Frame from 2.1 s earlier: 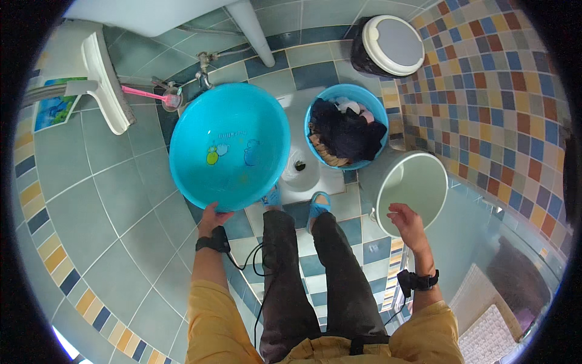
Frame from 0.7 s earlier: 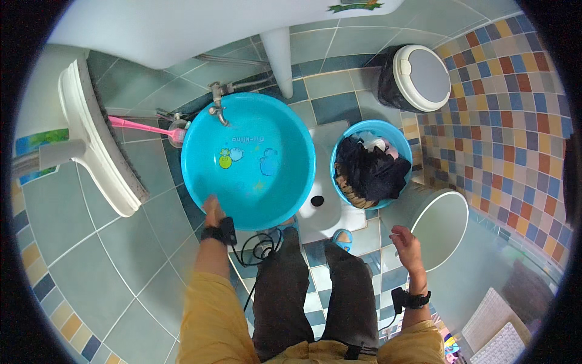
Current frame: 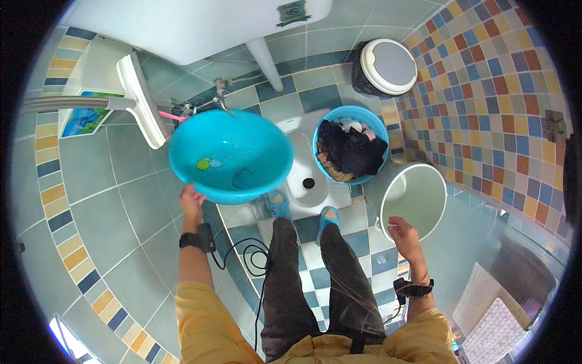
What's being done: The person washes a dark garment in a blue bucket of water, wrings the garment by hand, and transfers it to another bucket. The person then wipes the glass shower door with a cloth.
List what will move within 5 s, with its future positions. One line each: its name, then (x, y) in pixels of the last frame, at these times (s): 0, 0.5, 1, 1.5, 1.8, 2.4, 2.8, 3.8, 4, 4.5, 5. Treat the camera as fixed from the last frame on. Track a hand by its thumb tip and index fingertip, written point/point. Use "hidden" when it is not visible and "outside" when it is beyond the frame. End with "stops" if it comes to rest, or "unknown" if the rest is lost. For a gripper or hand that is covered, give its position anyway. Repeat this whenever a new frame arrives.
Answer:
large turquoise basin with cartoon print: (231, 156) (244, 159) (246, 166) (249, 154) (253, 149) (264, 152) stops
left hand: (198, 182)/(198, 180) (229, 143)/(223, 145) (228, 151)/(224, 155) (225, 202)/(227, 201) (244, 204)/(246, 202) (216, 178)/(220, 168) (243, 262)/(248, 246) (446, 336)/(454, 326) (450, 332)/(457, 323) (463, 322)/(467, 315) (441, 347)/(447, 340)
right hand: (393, 229)/(394, 221) (408, 243)/(409, 234) (404, 243)/(405, 234) (398, 246)/(399, 237) (390, 246)/(391, 238) (394, 259)/(397, 247) (443, 329)/(449, 321) outside outside outside outside

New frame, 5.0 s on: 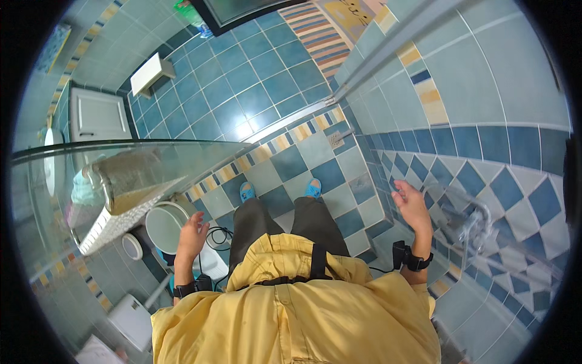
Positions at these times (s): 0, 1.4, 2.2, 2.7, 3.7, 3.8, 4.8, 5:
light blue rubber glove: (85, 187) (85, 187) (85, 180) (90, 189) (86, 189) (84, 189) (66, 200) (65, 200)
light blue rubber glove: (88, 202) (88, 202) (88, 202) (88, 202) (88, 202) (88, 202) (73, 217) (72, 215)
left hand: (206, 226)/(201, 215) (244, 279)/(237, 280) (263, 291)/(258, 295) (310, 301)/(305, 305) (298, 294)/(294, 297) stops
right hand: (395, 195)/(397, 183) (123, 152)/(121, 154) (102, 159)/(103, 162) (84, 201)/(88, 198) (94, 200)/(91, 204) (92, 201)/(91, 207) (78, 210)/(75, 213) (90, 219)/(78, 223)

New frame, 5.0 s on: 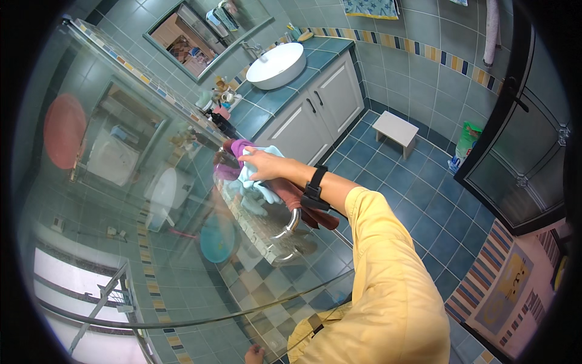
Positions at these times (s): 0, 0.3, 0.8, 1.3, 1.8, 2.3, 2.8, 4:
reddish-brown cloth: (302, 202) (302, 202) (302, 202) (306, 217) (288, 214) (269, 223) (336, 247) (420, 247)
light blue rubber glove: (264, 177) (263, 180) (270, 162) (364, 232) stops
light blue rubber glove: (249, 168) (250, 173) (253, 164) (273, 163) stops
left hand: (263, 349)/(259, 346) (264, 350)/(260, 347) (264, 347)/(259, 344) (263, 346)/(258, 341) (265, 349)/(260, 345) (265, 346)/(260, 341) (268, 342)/(263, 338) (329, 316)/(330, 305)
right hand: (254, 181)/(242, 160) (257, 176)/(248, 162) (263, 196)/(257, 187) (276, 191)/(279, 188) (254, 172)/(256, 172) (235, 177)/(236, 179) (316, 144)/(303, 155) (421, 211)/(421, 214)

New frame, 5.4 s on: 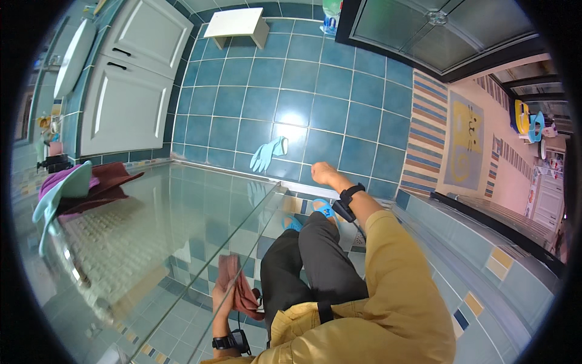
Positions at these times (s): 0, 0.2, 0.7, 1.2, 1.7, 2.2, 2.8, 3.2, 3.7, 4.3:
reddish-brown cloth: (238, 287) (234, 282) (230, 275) (226, 275) (239, 302) (239, 314) (233, 336) (258, 334) (279, 332) (280, 329)
light blue rubber glove: (269, 152) (269, 152) (269, 152) (268, 161) (342, 179) (341, 189) (79, 211) (89, 215) (108, 226) (106, 226)
left hand: (233, 281)/(229, 273) (225, 275)/(221, 269) (222, 271)/(218, 268) (223, 274)/(220, 272) (226, 293)/(222, 287) (225, 308)/(219, 301) (225, 337)/(222, 332) (248, 338)/(247, 334) (271, 335)/(269, 331) (275, 334)/(275, 331)
right hand: (315, 174)/(314, 174) (306, 176)/(303, 173) (293, 168)/(287, 157) (279, 167)/(279, 161) (339, 180)/(340, 180) (335, 175)/(334, 171) (51, 268)/(57, 261) (93, 262)/(86, 252) (110, 251)/(99, 244) (100, 238)/(69, 210)

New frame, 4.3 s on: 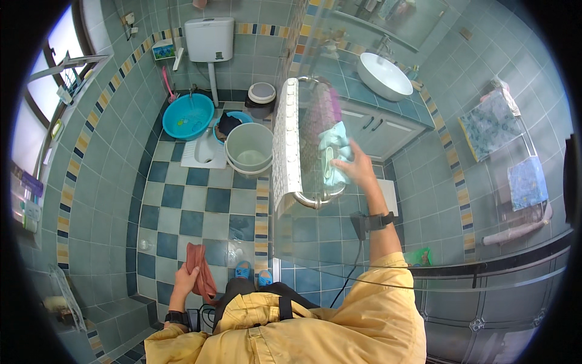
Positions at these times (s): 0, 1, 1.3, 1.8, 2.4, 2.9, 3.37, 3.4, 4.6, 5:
reddish-brown cloth: (201, 271) (206, 271) (206, 269) (198, 281) (180, 284) (176, 252) (196, 268) (195, 265) (221, 210) (221, 210)
left hand: (198, 268)/(191, 265) (203, 268)/(196, 266) (203, 268)/(196, 265) (196, 277)/(189, 275) (175, 282)/(171, 278) (170, 261)/(173, 258) (172, 266)/(175, 260) (173, 264)/(176, 259) (145, 224)/(149, 218) (131, 207)/(134, 203)
right hand: (336, 160)/(354, 137) (340, 155)/(344, 137) (332, 173)/(330, 164) (345, 158)/(346, 144) (365, 260)/(364, 252) (271, 288)/(269, 276) (208, 267)/(205, 257) (211, 267)/(209, 259) (232, 279)/(238, 274) (226, 262)/(231, 257)

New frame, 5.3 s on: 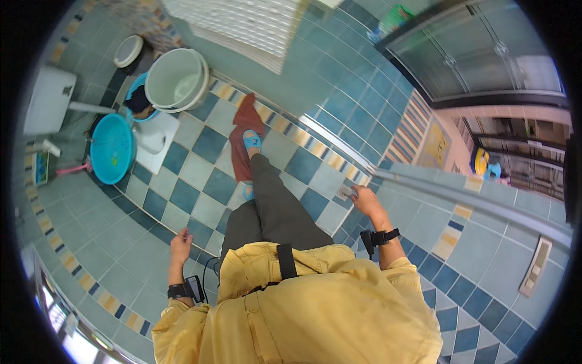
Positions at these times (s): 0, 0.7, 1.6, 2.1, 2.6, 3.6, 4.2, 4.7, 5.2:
left hand: (190, 236)/(187, 229) (208, 250)/(204, 243) (189, 265)/(185, 259) (183, 268)/(179, 263) (195, 267)/(191, 262) (216, 277)/(212, 274) (242, 279)/(239, 278) (273, 230)/(272, 232) (278, 244)/(278, 247)
right hand: (352, 195)/(352, 187) (372, 173)/(371, 165) (316, 167)/(315, 158) (302, 165)/(300, 155) (340, 165)/(339, 155) (276, 147)/(269, 138) (213, 108)/(207, 105) (166, 79)/(162, 82) (159, 96)/(156, 99)

